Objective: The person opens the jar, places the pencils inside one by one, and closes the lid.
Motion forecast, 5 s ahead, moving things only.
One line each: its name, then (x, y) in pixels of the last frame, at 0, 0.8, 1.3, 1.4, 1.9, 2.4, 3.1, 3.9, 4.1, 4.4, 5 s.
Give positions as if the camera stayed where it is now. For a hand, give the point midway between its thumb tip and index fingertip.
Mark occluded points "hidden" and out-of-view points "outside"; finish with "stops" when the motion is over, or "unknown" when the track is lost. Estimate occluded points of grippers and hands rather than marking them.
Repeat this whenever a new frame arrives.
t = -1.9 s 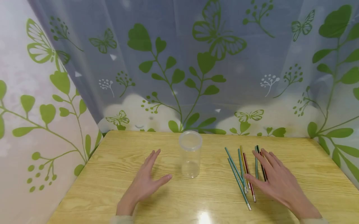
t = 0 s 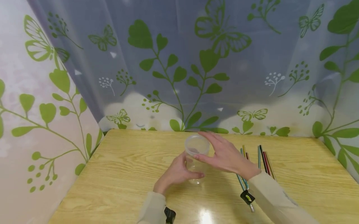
right hand: (196, 142) (190, 144) (191, 146) (190, 146) (190, 144) (190, 146) (198, 143) (198, 144) stops

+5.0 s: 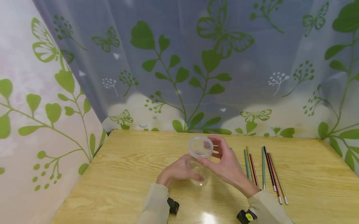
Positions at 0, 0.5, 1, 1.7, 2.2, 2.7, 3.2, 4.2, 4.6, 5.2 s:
left hand: (204, 165) (204, 166) (205, 164) (204, 161) (200, 158) stops

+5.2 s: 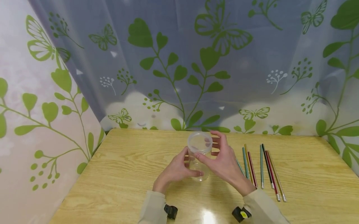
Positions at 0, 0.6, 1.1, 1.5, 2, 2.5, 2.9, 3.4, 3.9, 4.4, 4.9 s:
clear plastic jar: (199, 159) (199, 159) (199, 159) (198, 156) (194, 150) stops
translucent round jar lid: (200, 142) (200, 142) (200, 142) (200, 139) (203, 137) (207, 141) (211, 145) (216, 157) (217, 173) (212, 189) (212, 194)
left hand: (199, 157) (199, 157) (200, 158) (199, 155) (195, 152) (197, 145) stops
right hand: (202, 141) (202, 142) (200, 141) (200, 138) (203, 138) (208, 145) (210, 149) (216, 161) (218, 177) (214, 188) (212, 194)

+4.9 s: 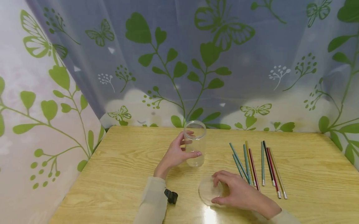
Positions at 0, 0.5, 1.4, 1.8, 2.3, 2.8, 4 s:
teal pencil: (247, 166) (247, 166) (247, 166) (247, 166) (247, 166) (246, 165) (253, 150)
right hand: (211, 191) (211, 192) (226, 171) (243, 157) (240, 153) (241, 156) (251, 135)

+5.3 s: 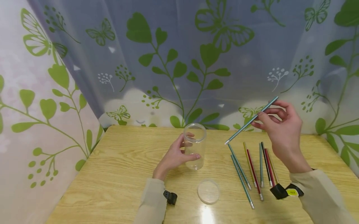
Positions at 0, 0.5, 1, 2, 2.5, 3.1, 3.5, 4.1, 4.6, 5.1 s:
teal pencil: (251, 121) (247, 110) (236, 108) (212, 124) (203, 133) (197, 145) stops
right hand: (260, 109) (260, 97) (251, 93) (224, 107) (211, 116) (199, 129) (198, 132) (204, 131) (224, 138) (243, 142)

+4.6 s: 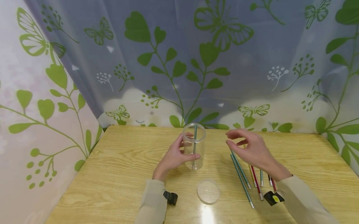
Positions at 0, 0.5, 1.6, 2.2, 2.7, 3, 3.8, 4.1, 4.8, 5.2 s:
gold pencil: hidden (276, 175) (276, 175) (277, 174) (277, 168) (275, 163) (273, 139) (270, 134) (260, 125) (253, 121)
right hand: (224, 138) (243, 142) (266, 153) (266, 152) (270, 144) (272, 139) (283, 122) (285, 118) (277, 111) (272, 107)

